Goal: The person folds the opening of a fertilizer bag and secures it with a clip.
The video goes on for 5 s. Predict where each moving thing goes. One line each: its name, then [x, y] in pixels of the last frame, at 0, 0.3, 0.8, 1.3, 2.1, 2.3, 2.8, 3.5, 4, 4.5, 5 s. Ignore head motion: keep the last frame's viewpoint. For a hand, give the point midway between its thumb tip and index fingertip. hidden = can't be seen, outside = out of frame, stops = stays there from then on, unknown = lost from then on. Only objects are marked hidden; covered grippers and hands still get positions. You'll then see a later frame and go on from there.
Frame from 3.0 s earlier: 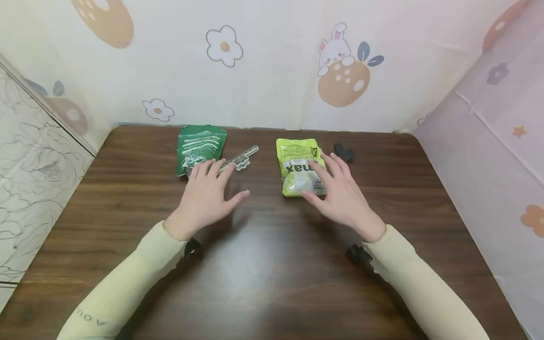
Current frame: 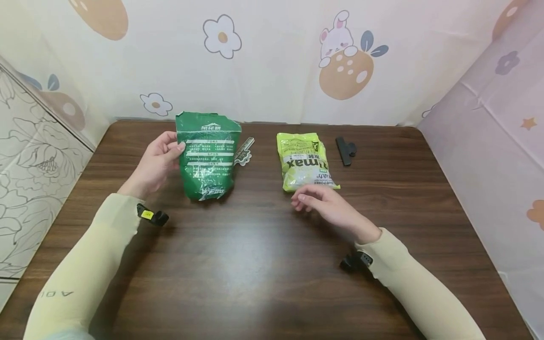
dark green fertilizer bag: [208, 156] [213, 161] [209, 172] [223, 179] [256, 191] [256, 193] [259, 193] [258, 195] [258, 200] stops
left hand: [191, 141] [193, 151] [196, 161] [219, 163] [253, 176] [250, 177] [253, 184] [253, 190] [253, 191] [251, 192] [249, 188]
right hand: [304, 199] [303, 199] [297, 198] [293, 196] [297, 189] [298, 190] [304, 175] [292, 190] stops

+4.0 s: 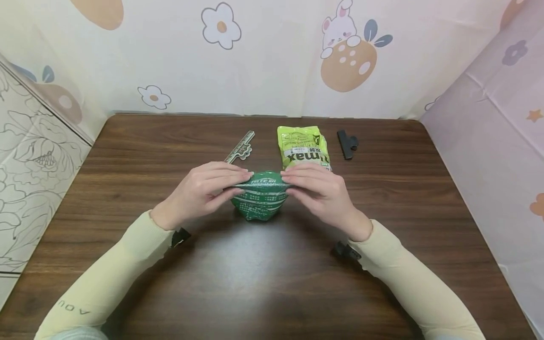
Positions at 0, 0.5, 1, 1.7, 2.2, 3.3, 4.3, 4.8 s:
left hand: [254, 186] [252, 187] [250, 183] [248, 182] [244, 184] [247, 151] [241, 141] [242, 143]

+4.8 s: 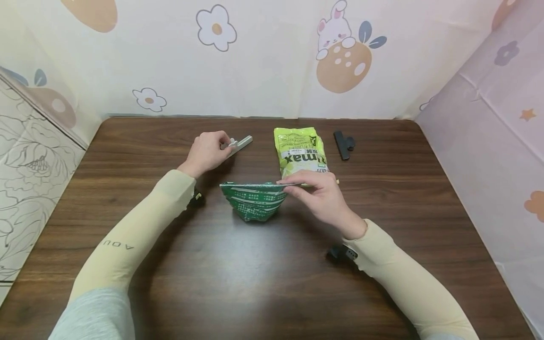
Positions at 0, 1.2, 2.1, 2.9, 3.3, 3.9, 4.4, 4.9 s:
long pale gray bag clip: [235, 146] [239, 133] [249, 150] [249, 156] [250, 162] [256, 171] [257, 177] [257, 177]
left hand: [239, 145] [243, 133] [256, 150] [255, 158] [255, 158] [261, 168] [266, 175] [265, 176]
right hand: [291, 189] [295, 187] [293, 186] [291, 179] [292, 177] [292, 173] [292, 169] [290, 177]

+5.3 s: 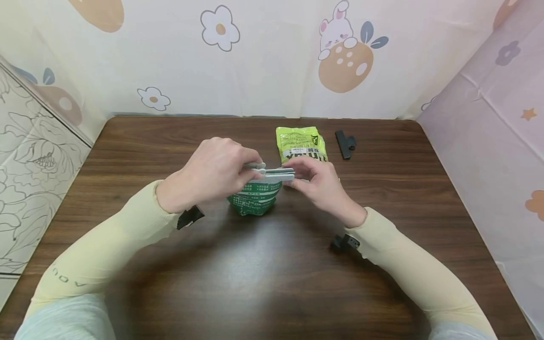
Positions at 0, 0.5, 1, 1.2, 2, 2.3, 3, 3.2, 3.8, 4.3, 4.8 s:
dark green fertilizer bag: [254, 196] [253, 197] [252, 196] [252, 196] [249, 194] [244, 190] [223, 167] [219, 163] [214, 154] [207, 170] [203, 173]
long pale gray bag clip: [258, 175] [256, 175] [253, 174] [253, 175] [248, 172] [243, 166] [220, 144] [215, 139] [207, 123] [205, 140] [201, 146]
left hand: [268, 173] [266, 179] [244, 184] [240, 184] [233, 180] [229, 174] [207, 150] [205, 147] [199, 135] [197, 148] [193, 153]
right hand: [291, 176] [290, 178] [290, 179] [290, 180] [291, 182] [292, 180] [295, 181] [296, 181] [297, 181] [298, 182] [302, 182]

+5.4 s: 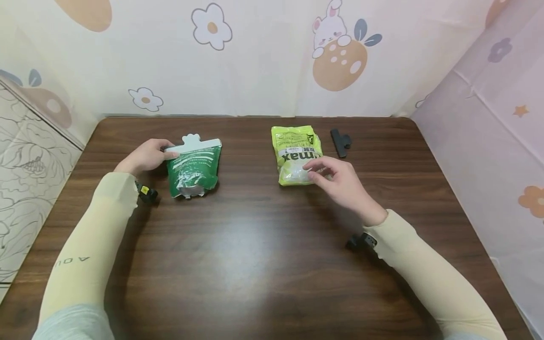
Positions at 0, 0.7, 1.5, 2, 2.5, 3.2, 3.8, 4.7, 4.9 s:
left hand: [184, 151] [184, 148] [182, 149] [182, 149] [176, 140] [201, 141] [228, 155] [239, 166] [241, 163]
right hand: [315, 171] [335, 153] [333, 148] [332, 145] [329, 145] [328, 146] [327, 149] [326, 143] [325, 142]

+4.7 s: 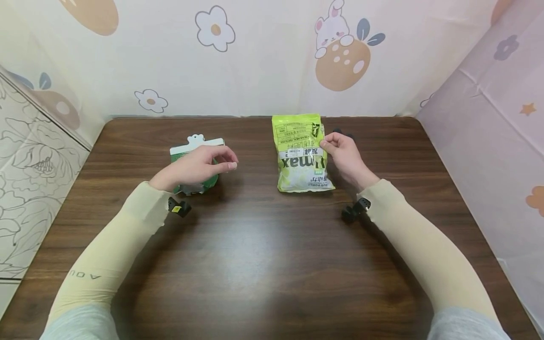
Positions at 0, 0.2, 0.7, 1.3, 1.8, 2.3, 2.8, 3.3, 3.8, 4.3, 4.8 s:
lime yellow fertilizer bag: [300, 154] [298, 154] [291, 158] [284, 169] [279, 169] [273, 174] stops
left hand: [243, 166] [244, 162] [247, 146] [254, 148] [249, 148] [244, 154] [249, 154] [255, 151] [288, 145] [296, 156] [295, 156]
right hand: [329, 143] [329, 141] [323, 144] [314, 151] [316, 155] [309, 163] [303, 169] [305, 168] [306, 165] [303, 164] [300, 166]

